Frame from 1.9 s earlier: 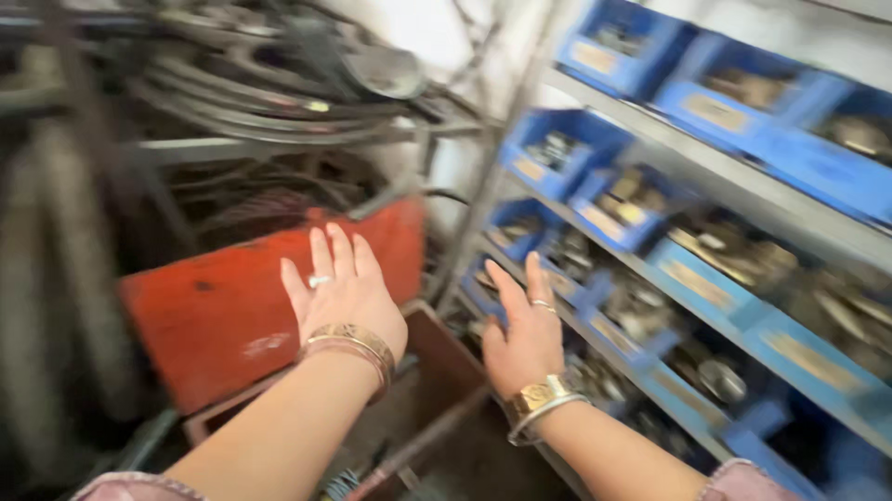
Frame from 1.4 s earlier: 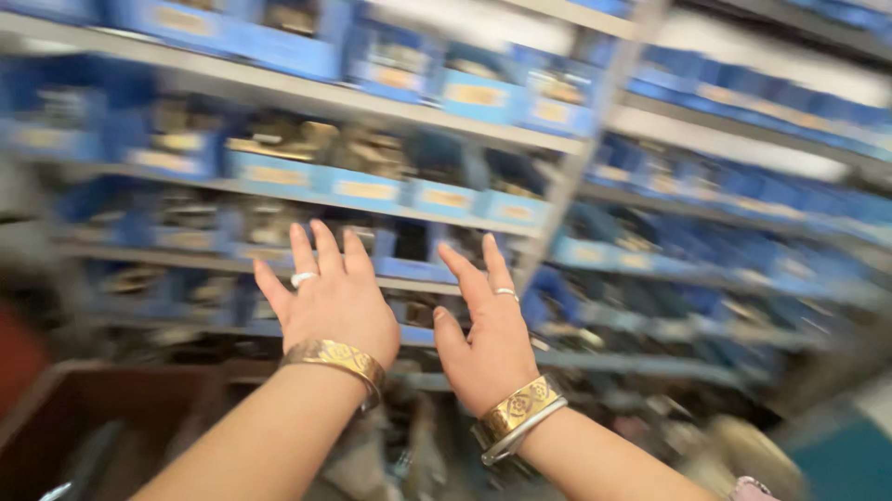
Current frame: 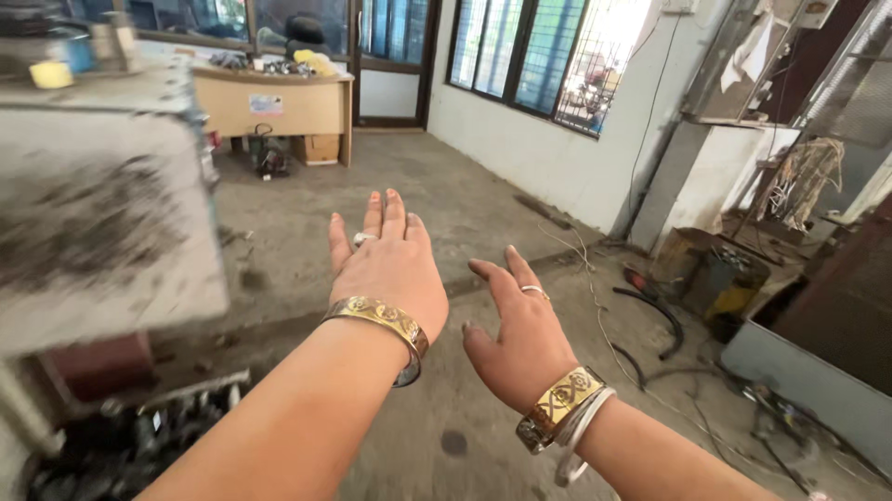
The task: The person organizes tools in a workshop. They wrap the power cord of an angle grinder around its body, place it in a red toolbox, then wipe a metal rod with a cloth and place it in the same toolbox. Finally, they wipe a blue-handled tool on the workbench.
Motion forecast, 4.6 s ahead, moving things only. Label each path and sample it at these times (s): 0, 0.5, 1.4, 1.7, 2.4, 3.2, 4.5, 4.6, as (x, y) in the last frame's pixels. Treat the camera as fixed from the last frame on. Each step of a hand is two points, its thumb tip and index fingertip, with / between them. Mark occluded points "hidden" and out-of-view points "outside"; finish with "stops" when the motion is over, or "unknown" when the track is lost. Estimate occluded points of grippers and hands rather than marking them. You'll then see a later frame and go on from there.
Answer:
grey-blue cloth: (277, 67) (277, 67) (277, 67) (277, 67) (277, 67) (277, 67) (236, 51) (238, 51)
left hand: (416, 271)/(405, 213) (379, 131)/(363, 106) (352, 80)/(348, 71) (334, 62)/(325, 55) (331, 47)/(325, 39) (284, 42)/(279, 37) (236, 40)/(221, 34) (233, 35)/(225, 33)
right hand: (472, 332)/(478, 262) (413, 148)/(414, 120) (378, 81)/(378, 69) (357, 68)/(356, 57) (342, 48)/(341, 42) (295, 44)/(292, 46) (232, 31)/(233, 29) (231, 27)/(230, 28)

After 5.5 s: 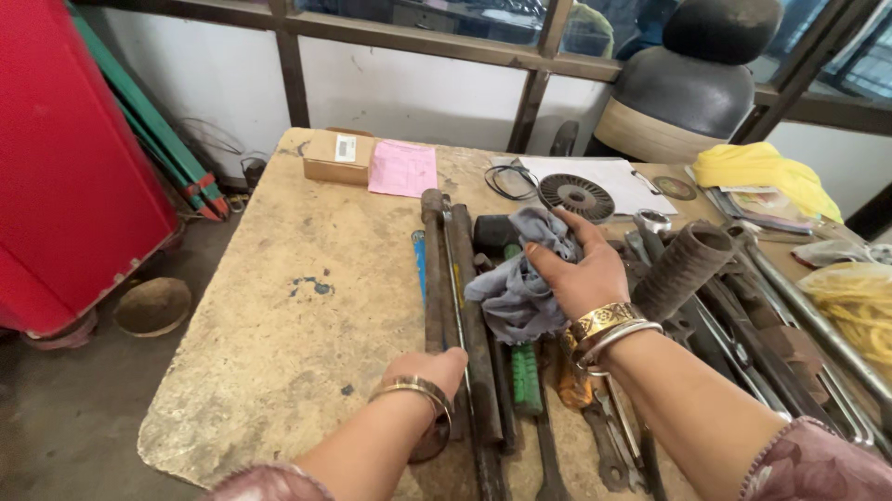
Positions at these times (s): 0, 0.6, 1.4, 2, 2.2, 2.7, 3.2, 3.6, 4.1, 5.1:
grey-blue cloth: (523, 283) (404, 279) (357, 269) (342, 263) (325, 299) (293, 413) (294, 476) (287, 393) (413, 287) (365, 257)
rusty metal rod with socket ends: (436, 313) (342, 314) (337, 324) (318, 328) (310, 330) (301, 334) (306, 325) (305, 316) (315, 300) (320, 309)
left hand: (456, 353)/(428, 376) (335, 400)/(294, 400) (321, 405)/(274, 406) (295, 457)/(257, 414) (292, 449)/(252, 428) (276, 445)/(249, 419) (265, 424)/(254, 402) (254, 425)/(249, 408) (274, 412)/(246, 366) (320, 342)/(311, 323)
right hand: (527, 250)/(554, 213) (409, 254)/(425, 216) (365, 284)/(339, 267) (357, 271)/(326, 257) (325, 319)/(300, 294) (321, 416)/(283, 371) (290, 486)/(301, 423) (299, 412)/(270, 347) (412, 262)/(424, 242) (377, 268)/(368, 241)

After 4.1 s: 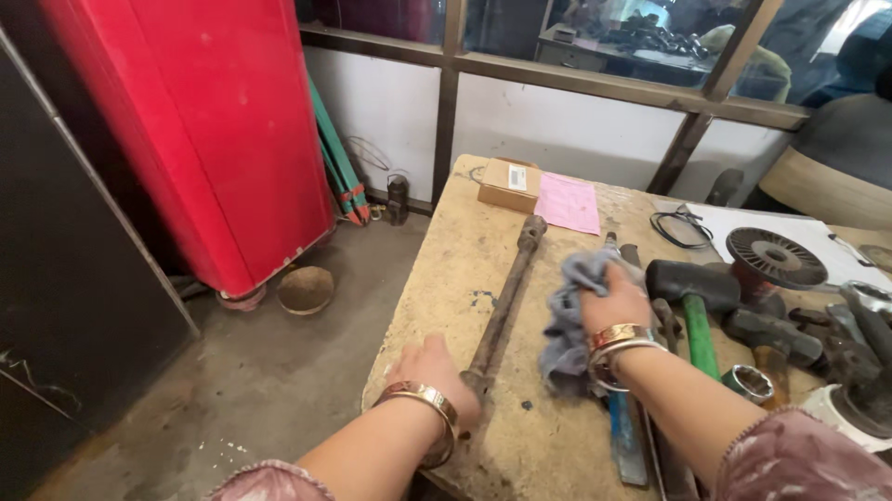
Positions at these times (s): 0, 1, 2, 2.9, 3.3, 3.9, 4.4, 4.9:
grey-blue cloth: (574, 317) (528, 279) (526, 232) (525, 165) (588, 55) (635, 196) (665, 29) (601, 80)
rusty metal rod with socket ends: (502, 313) (498, 322) (504, 282) (516, 251) (559, 181) (543, 197) (557, 202) (525, 208)
left hand: (459, 407)/(435, 360) (498, 352)/(485, 333) (507, 309)/(493, 295) (528, 243)/(519, 257) (567, 209)/(554, 211) (641, 3)/outside (683, 34)/(635, 14) outside
right hand: (580, 293)/(593, 275) (540, 293)/(533, 266) (527, 260)/(521, 228) (552, 114)/(543, 120) (601, 21)/(602, 4) (655, 138)/(651, 122) outside (559, 104)/(554, 90)

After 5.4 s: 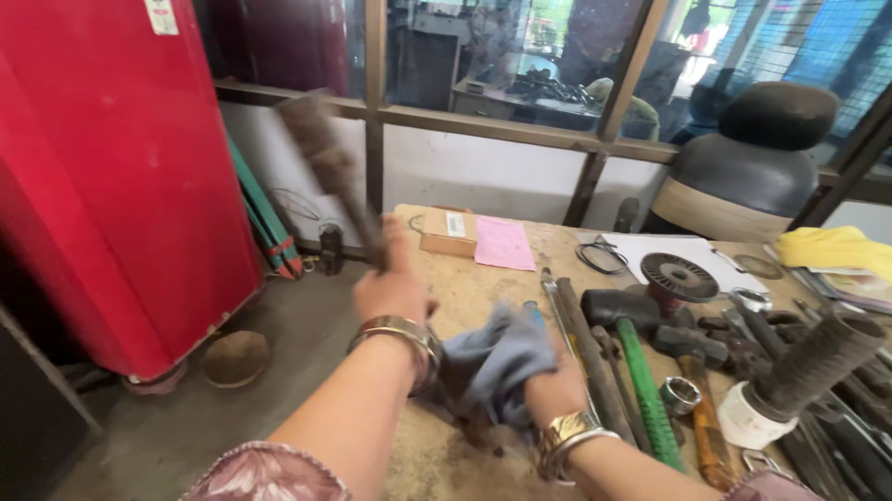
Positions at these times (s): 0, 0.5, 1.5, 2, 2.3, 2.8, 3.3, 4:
grey-blue cloth: (495, 365) (506, 378) (544, 247) (636, 163) (478, 430) (881, 87) outside outside
rusty metal rod with socket ends: (390, 271) (329, 320) (368, 259) (284, 313) (292, 256) (235, 333) outside outside
left hand: (398, 217)/(414, 260) (249, 269)/(314, 303) (439, 280)/(365, 293) (398, 288)/(335, 308) (343, 189)/(329, 262) (166, 255)/(247, 286) (381, 484)/(417, 478) outside
right hand: (508, 346)/(515, 313) (517, 319)/(515, 297) (581, 225)/(556, 168) (613, 201)/(611, 184) (522, 404)/(532, 391) (634, 281)/(637, 259) outside outside

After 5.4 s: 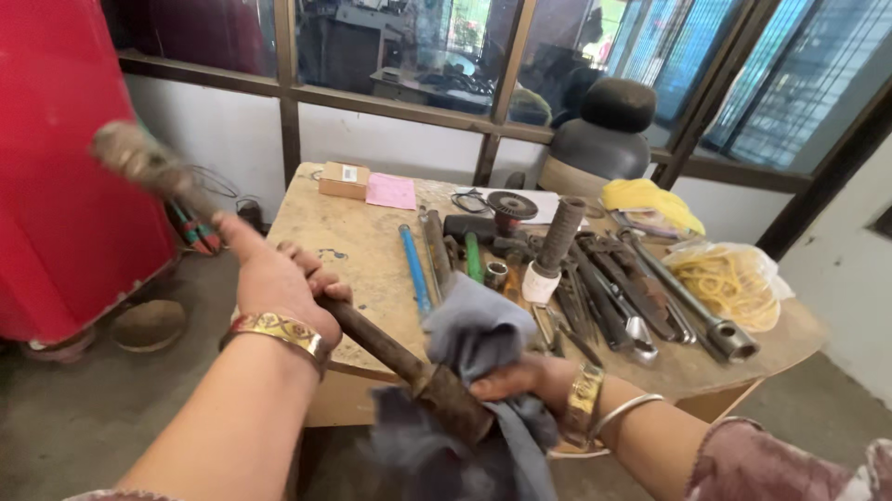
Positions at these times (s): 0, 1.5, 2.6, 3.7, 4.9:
grey-blue cloth: (474, 369) (486, 425) (353, 278) hidden hidden
rusty metal rod with socket ends: (307, 285) (345, 245) (181, 282) hidden hidden
left hand: (239, 223)/(291, 260) (359, 206)/(352, 260) (121, 258)/(170, 262) unknown
right hand: (466, 401)/(452, 376) (474, 335)/(457, 304) (335, 340)/(357, 330) unknown

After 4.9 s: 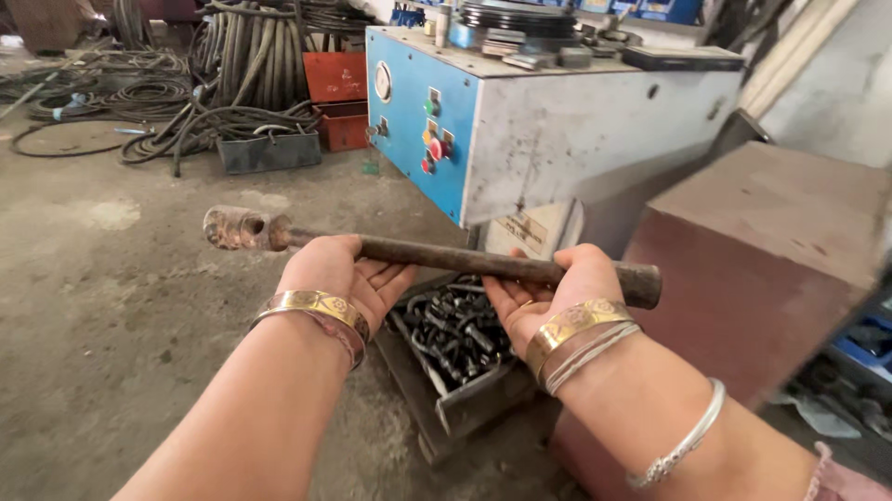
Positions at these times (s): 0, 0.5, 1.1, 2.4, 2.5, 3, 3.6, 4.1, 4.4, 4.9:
rusty metal rod with socket ends: (435, 256) (309, 135) (276, 69) (329, 31) (333, 29) (357, 34) (354, 38) (356, 70) (356, 96) (353, 126)
left hand: (358, 240)/(383, 237) (267, 123)/(282, 128) (244, 55)/(253, 63) (313, 25)/(318, 29) (318, 24)/(323, 29) (344, 24)/(348, 28) (343, 32)/(346, 35) (345, 62)/(350, 64) (347, 89)/(351, 92) (349, 120)/(349, 121)
right hand: (559, 254)/(531, 257) (372, 130)/(364, 137) (318, 65)/(315, 73) (353, 27)/(350, 32) (356, 26)/(353, 30) (377, 37)/(374, 40) (372, 38)/(370, 40) (375, 71)/(372, 73) (374, 95)/(370, 97) (368, 126)/(366, 127)

